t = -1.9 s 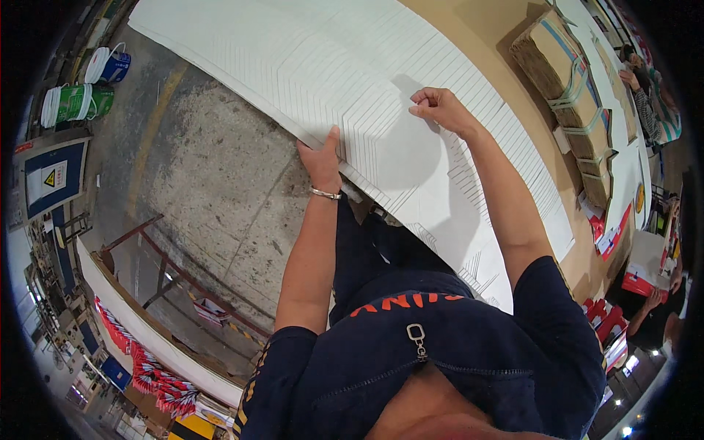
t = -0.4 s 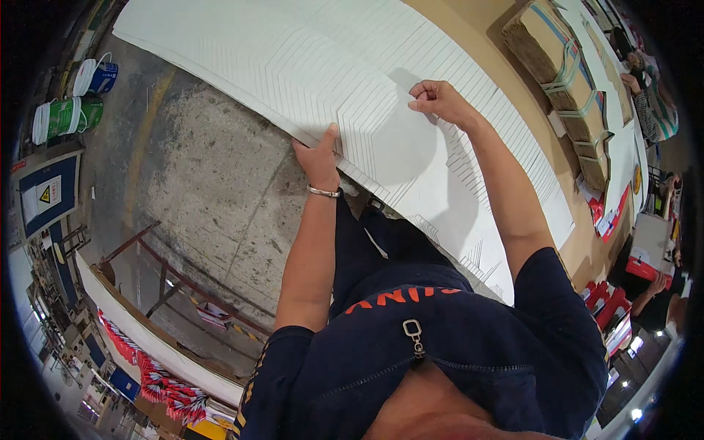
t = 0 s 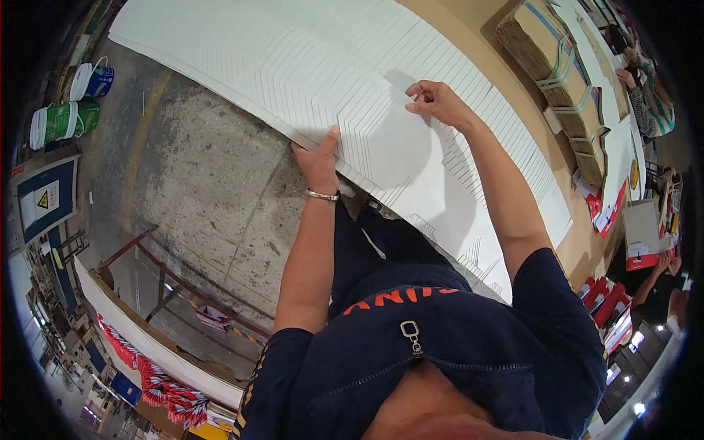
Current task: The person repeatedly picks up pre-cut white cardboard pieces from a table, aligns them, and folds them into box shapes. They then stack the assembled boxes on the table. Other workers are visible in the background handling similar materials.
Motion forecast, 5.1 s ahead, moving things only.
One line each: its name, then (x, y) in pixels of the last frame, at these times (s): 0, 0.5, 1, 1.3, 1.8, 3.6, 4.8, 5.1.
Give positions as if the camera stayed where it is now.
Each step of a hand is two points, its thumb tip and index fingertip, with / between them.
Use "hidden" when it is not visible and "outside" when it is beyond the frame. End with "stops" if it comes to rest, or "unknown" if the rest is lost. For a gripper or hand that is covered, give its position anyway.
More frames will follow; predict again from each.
left hand: (337, 131)/(304, 126) (335, 131)/(303, 127) (350, 139)/(309, 129) (349, 138)/(311, 131) (345, 137)/(309, 133) (340, 137)/(312, 129) stops
right hand: (408, 108)/(411, 100) (409, 110)/(413, 104) (419, 116)/(422, 109) (421, 119)/(423, 112) (418, 119)/(425, 116) (415, 124)/(417, 116) stops

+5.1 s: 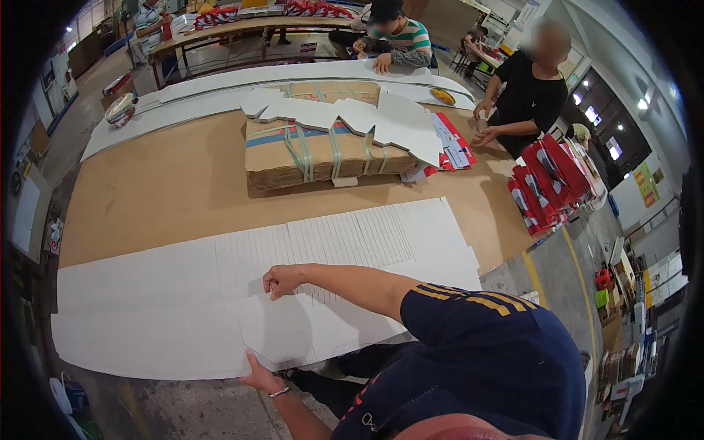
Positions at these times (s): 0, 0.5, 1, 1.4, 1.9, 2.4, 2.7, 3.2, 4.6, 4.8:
left hand: (249, 352)/(237, 364) (249, 352)/(236, 363) (249, 354)/(235, 366) (248, 353)/(236, 363) (248, 353)/(235, 367) (247, 354)/(240, 360) (251, 350)/(234, 368) (260, 346)/(246, 357) (268, 346)/(250, 354) (268, 346)/(250, 355)
right hand: (275, 300)/(272, 293) (274, 300)/(270, 294) (274, 301)/(271, 294) (274, 301)/(270, 295) (274, 301)/(270, 294) (273, 297)/(269, 291) (277, 296)/(274, 290) (277, 294)/(276, 287) (294, 288)/(291, 283) (296, 289)/(291, 284)

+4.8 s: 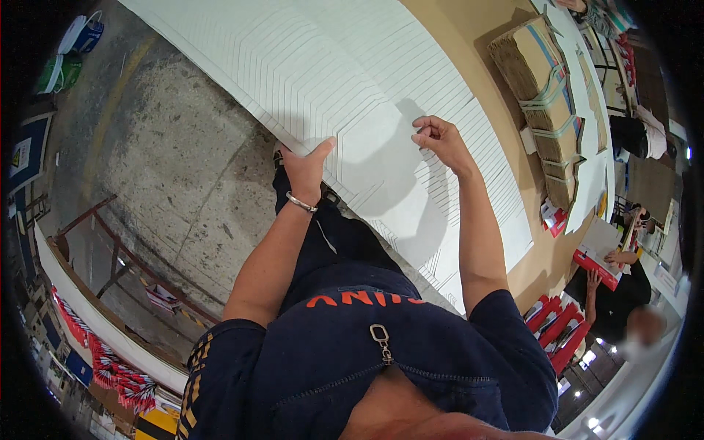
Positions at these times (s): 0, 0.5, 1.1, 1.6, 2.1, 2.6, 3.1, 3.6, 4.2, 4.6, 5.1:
left hand: (332, 141)/(302, 125) (331, 142)/(298, 129) (335, 149)/(303, 132) (333, 150)/(310, 132) (330, 154)/(303, 133) (388, 115)/(389, 89) (495, 175)/(507, 161) (499, 169)/(508, 161) (489, 148)/(506, 136) (424, 123)/(439, 111) (392, 125)/(408, 110)
right hand: (414, 138)/(415, 129) (416, 139)/(416, 130) (416, 141)/(417, 131) (415, 141)/(416, 133) (441, 120)/(460, 104) (484, 209)/(506, 211) (423, 293)/(414, 291) (434, 280)/(423, 278) (388, 265)/(384, 264) (346, 258)/(350, 255) (376, 228)/(373, 225)

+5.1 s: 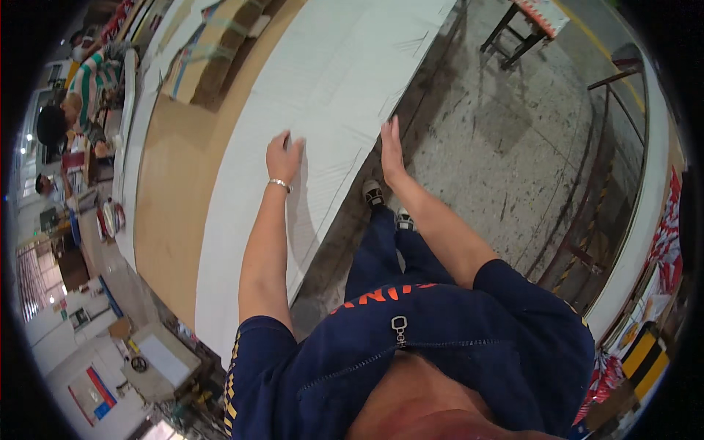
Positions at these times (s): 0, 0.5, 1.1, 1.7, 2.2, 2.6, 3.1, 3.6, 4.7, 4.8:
small stack of white die-cut cardboard blanks: (185, 20) (185, 20) (185, 20) (185, 20) (185, 20) (185, 20) (185, 20) (185, 20) outside outside
left hand: (301, 141)/(287, 133) (290, 150)/(278, 144) (272, 196)/(263, 191) (263, 232)/(253, 226) (258, 249)/(248, 243) (250, 248)/(245, 245) (261, 157)/(253, 155) (296, 116)/(286, 115) (214, 36)/(235, 32) (198, 36)/(220, 27)
right hand: (385, 122)/(396, 118) (381, 127)/(392, 126) (359, 170)/(366, 162) (342, 201)/(343, 194) (322, 235)/(318, 229) (348, 234)/(352, 234) (472, 177)/(470, 180) outside outside outside

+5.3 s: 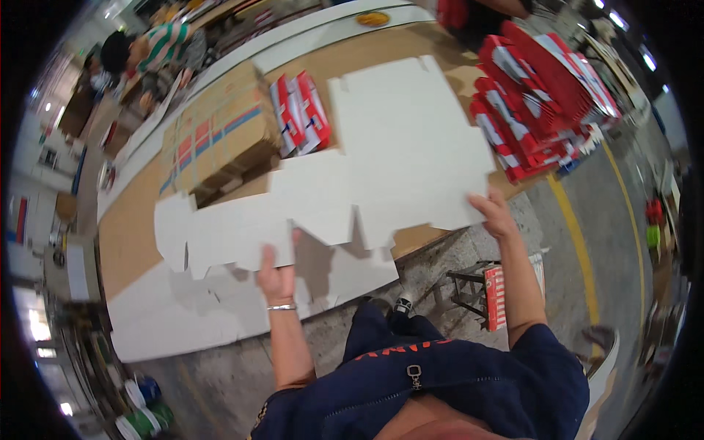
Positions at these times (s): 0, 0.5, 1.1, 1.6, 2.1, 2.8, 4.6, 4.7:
small stack of white die-cut cardboard blanks: (330, 187) (379, 208) (409, 207) stops
stool with red and white printed seat: (508, 293) (508, 293) (514, 295) (478, 297) stops
left hand: (264, 244)/(264, 226) (333, 257)/(336, 254) (318, 250)/(324, 253) (515, 243)/(503, 230) (548, 267)/(546, 260) (568, 180)/(565, 178) (590, 141)/(585, 135) (591, 141)/(586, 134)
right hand: (468, 197)/(461, 185) (472, 210)/(473, 207) (498, 297)/(500, 294) (545, 356)/(544, 356) (571, 321)/(569, 322) (594, 193)/(591, 193) (587, 153)/(586, 157) (588, 153)/(586, 157)

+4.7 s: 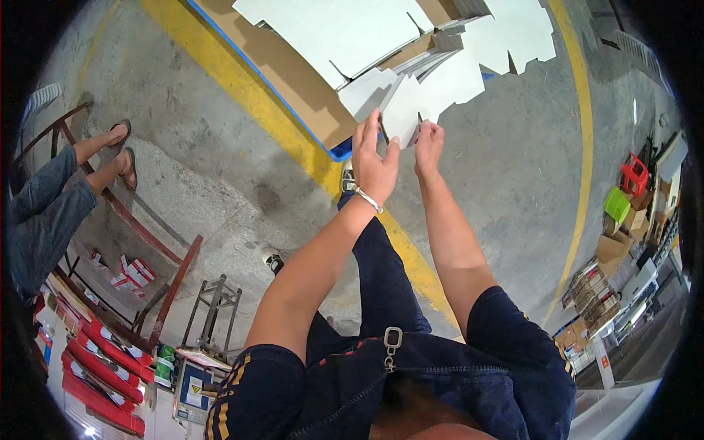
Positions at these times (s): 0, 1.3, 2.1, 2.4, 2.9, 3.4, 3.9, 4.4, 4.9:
thick stack of white die-cut cardboard blanks: (462, 66) (423, 385) (235, 436) outside outside (205, 422) (194, 420) (177, 412) (167, 405)
left hand: (392, 139)/(373, 109) outside outside outside outside outside outside (170, 438)/(164, 433) (163, 430)/(158, 425)
right hand: (424, 122)/(426, 123) (397, 274)/(391, 264) (251, 359)/(262, 357) (238, 360)/(249, 361) (194, 365)/(202, 362) (180, 362)/(183, 357) (174, 376)/(176, 368) (165, 376)/(166, 369) (163, 377)/(163, 369)

